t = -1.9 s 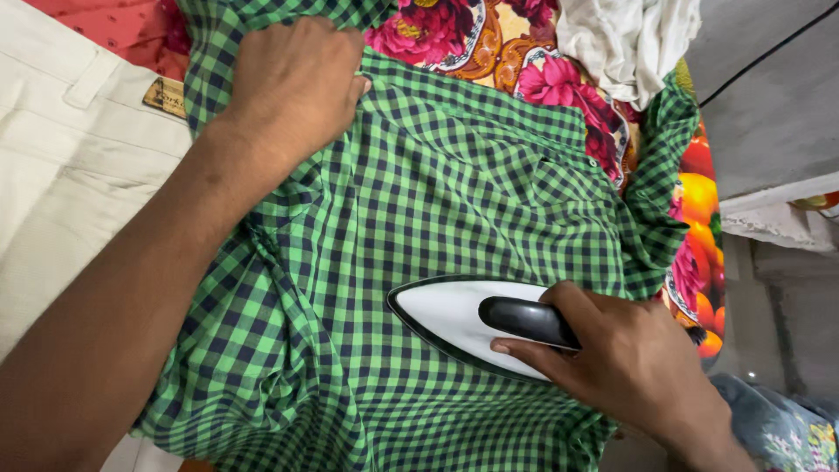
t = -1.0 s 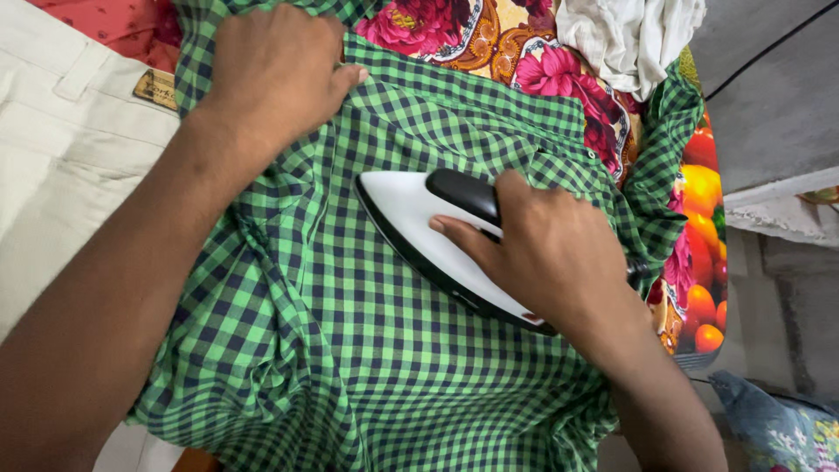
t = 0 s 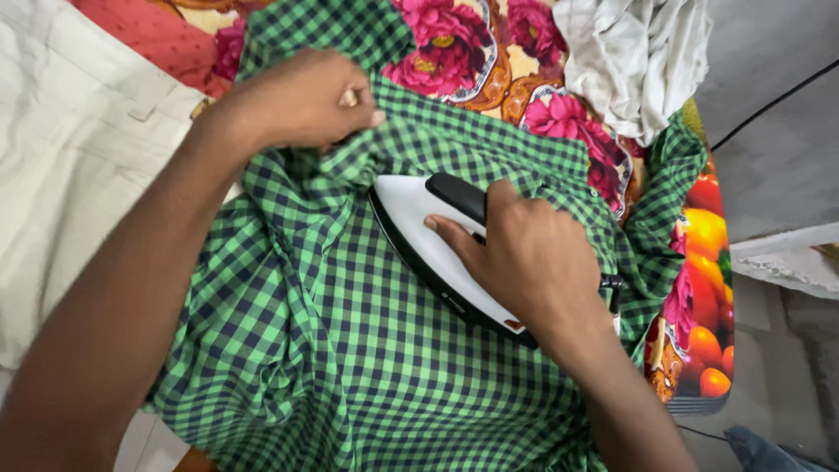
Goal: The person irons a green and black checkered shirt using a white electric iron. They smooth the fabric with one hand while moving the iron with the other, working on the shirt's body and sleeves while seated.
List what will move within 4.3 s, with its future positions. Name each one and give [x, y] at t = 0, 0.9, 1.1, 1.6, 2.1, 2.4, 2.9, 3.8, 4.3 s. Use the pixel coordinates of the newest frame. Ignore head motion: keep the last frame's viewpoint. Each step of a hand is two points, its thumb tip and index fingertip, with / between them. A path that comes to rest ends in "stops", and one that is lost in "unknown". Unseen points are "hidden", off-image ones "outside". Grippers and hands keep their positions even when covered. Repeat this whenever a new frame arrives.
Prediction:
white and black electric iron: [469, 252] [469, 280] [471, 280] [411, 224] [443, 252] [427, 202] [434, 233] [394, 244] [401, 286]
green and black checkered shirt: [387, 275] [383, 274] [376, 262] [366, 265] [372, 271] [361, 262] [366, 275] [369, 275] [366, 262]
left hand: [370, 112]/[349, 117] [351, 136]/[337, 127] [348, 58]/[325, 42] [363, 67]/[346, 57] [380, 113]/[350, 57] [377, 98]/[362, 58] [377, 93]/[346, 75] [372, 92]/[343, 73] [373, 94]/[354, 62]
right hand: [433, 224]/[505, 228] [453, 269]/[520, 262] [452, 266]/[522, 265] [372, 186]/[447, 193] [416, 221]/[491, 229] [397, 165]/[465, 168] [405, 198]/[476, 204] [359, 224]/[431, 216] [384, 292]/[453, 275]

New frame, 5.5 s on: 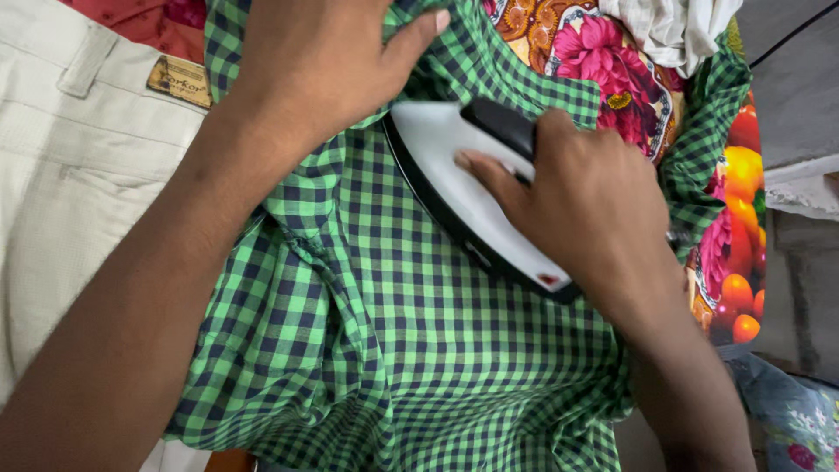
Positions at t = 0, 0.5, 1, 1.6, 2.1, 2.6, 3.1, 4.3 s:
white and black electric iron: [496, 191] [508, 184] [552, 210] [590, 286] [606, 305] [584, 286] [531, 264] [602, 231]
green and black checkered shirt: [406, 243] [410, 241] [419, 231] [430, 256] [418, 238] [426, 224] [411, 233] [424, 214]
left hand: [432, 28]/[396, 5] [420, 17]/outside [416, 22]/[398, 10] [423, 12]/outside [537, 108]/[531, 31] [540, 124]/[538, 106] [565, 111]/[560, 95] [522, 82]/[477, 41]
right hand: [471, 164]/[556, 166] [481, 144]/[566, 144] [539, 178]/[619, 187] [565, 254]/[634, 272] [578, 277]/[642, 295] [566, 288]/[638, 284] [515, 253]/[592, 252] [589, 187]/[651, 213]

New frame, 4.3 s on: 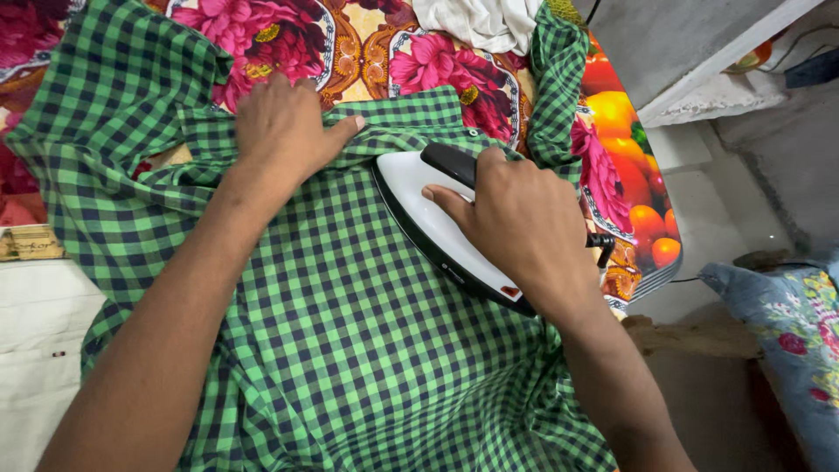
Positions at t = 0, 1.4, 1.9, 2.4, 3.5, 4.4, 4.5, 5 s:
white and black electric iron: [461, 226] [374, 212] [375, 220] [389, 203] [400, 208] [356, 278] [355, 263] [391, 229]
green and black checkered shirt: [334, 269] [337, 291] [325, 295] [304, 291] [301, 291] [302, 283] [306, 295] [304, 295]
left hand: [361, 123]/[309, 107] [245, 138]/[194, 115] [174, 97]/[156, 93] [238, 135]/[225, 119] [247, 151]/[238, 150] [247, 160]/[238, 156] stops
right hand: [429, 194]/[496, 192] [330, 209]/[384, 164] [339, 219]/[396, 177] [340, 181]/[415, 159] [357, 179]/[427, 154] [356, 313]/[386, 251] [344, 282]/[390, 229] [357, 221]/[415, 188]

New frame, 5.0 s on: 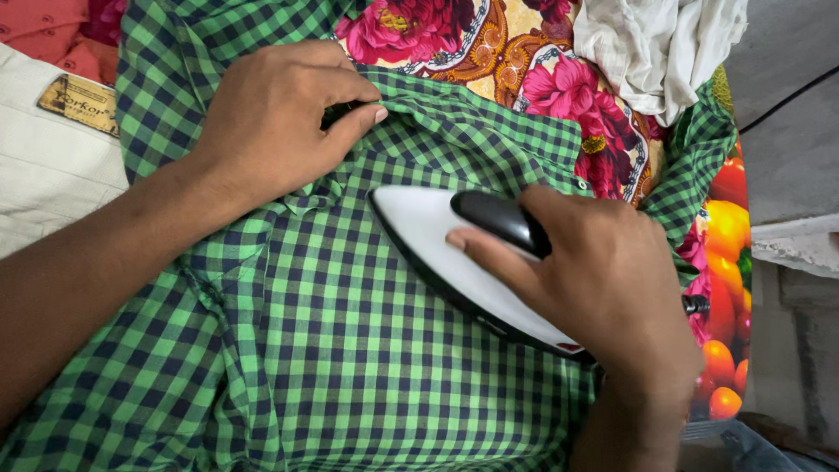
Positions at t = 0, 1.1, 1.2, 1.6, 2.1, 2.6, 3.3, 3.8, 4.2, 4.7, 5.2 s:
white and black electric iron: [492, 269] [527, 272] [540, 267] [540, 262] [486, 229] [498, 283] [520, 359] [499, 411] [475, 389] stops
green and black checkered shirt: [354, 275] [357, 275] [359, 275] [361, 282] [346, 295] [338, 307] [355, 285] [349, 268] [354, 259] [373, 243] [404, 239]
left hand: [376, 112]/[367, 104] [383, 117]/[369, 111] [384, 115]/[370, 109] [383, 120]/[372, 110] [384, 118]/[372, 111] [379, 112]/[373, 104] [384, 113]/[375, 104] [385, 115]/[379, 100] [394, 113]/[390, 97] [394, 112]/[393, 96] [387, 99]/[393, 87]
right hand: [463, 242]/[538, 240] [500, 228]/[571, 246] [515, 221]/[583, 243] [524, 203]/[589, 234] [451, 165]/[526, 188] [478, 234]/[555, 244] [510, 345]/[574, 342] [559, 404]/[521, 392] [644, 245]/[623, 235] [570, 179]/[593, 178] [658, 182]/[672, 137]

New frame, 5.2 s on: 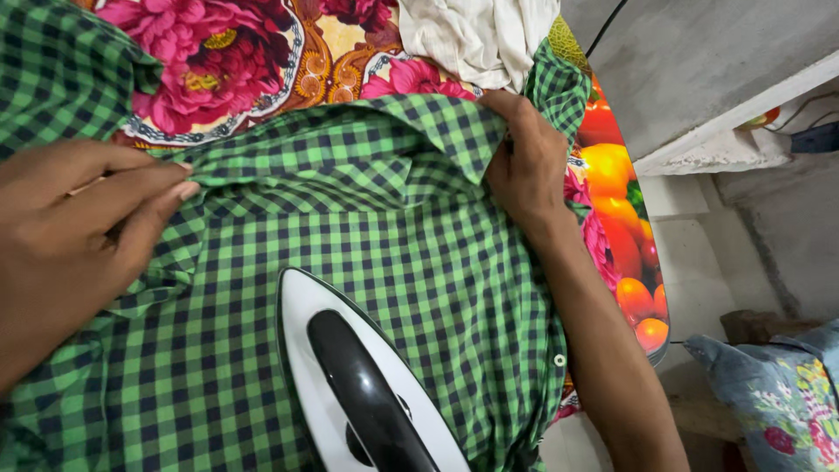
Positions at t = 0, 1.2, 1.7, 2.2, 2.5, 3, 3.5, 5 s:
white and black electric iron: [364, 400] [378, 402] [244, 319] [382, 240] [345, 248] [325, 271] [327, 334] [369, 323]
green and black checkered shirt: [269, 302] [298, 345] [332, 346] [342, 356] [333, 349] [333, 357] [341, 362] [351, 367]
left hand: [183, 189]/[180, 178] [364, 360]/[377, 369] [271, 265]/[211, 307] [440, 196]/[361, 224] [394, 206]/[320, 229] [370, 236]/[313, 238] [374, 309]/[329, 288] [402, 291]/[348, 282]
right hand: [503, 140]/[484, 99] [467, 125]/[467, 104] [472, 113]/[466, 96] [482, 113]/[486, 106] [483, 106]/[493, 106] [475, 105]/[491, 119] [479, 104]/[500, 123] [464, 111]/[483, 125]

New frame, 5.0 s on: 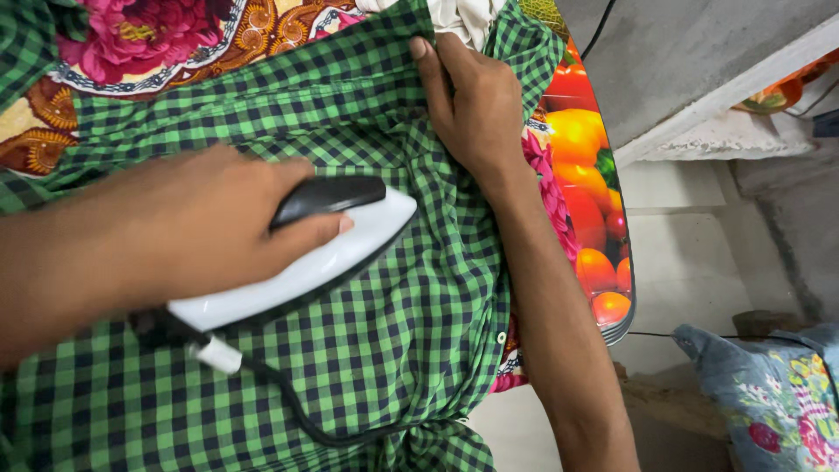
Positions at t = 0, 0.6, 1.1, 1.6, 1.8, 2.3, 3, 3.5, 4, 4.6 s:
white and black electric iron: [288, 256] [269, 184] [264, 265] [290, 264] [295, 226] [303, 169] [385, 240] [536, 265] [664, 211] [656, 218]
green and black checkered shirt: [249, 288] [229, 286] [231, 285] [212, 290] [133, 313] stops
left hand: [328, 228]/[280, 217] [317, 139]/[262, 151] [313, 237]/[268, 223] [310, 236]/[257, 234] [276, 221]/[261, 225] [267, 256]/[304, 202] [361, 373]/[376, 293] [342, 430]/[351, 385] [322, 409]/[329, 364] [312, 396]/[312, 357]
right hand: [417, 48]/[441, 68] [421, 41]/[447, 68] [425, 49]/[438, 55] [464, 62]/[474, 60] [451, 107]/[451, 122] [377, 241]/[371, 213] [362, 329]/[402, 271] [600, 314]/[567, 282] [699, 258]/[687, 230] [653, 266]/[670, 241]

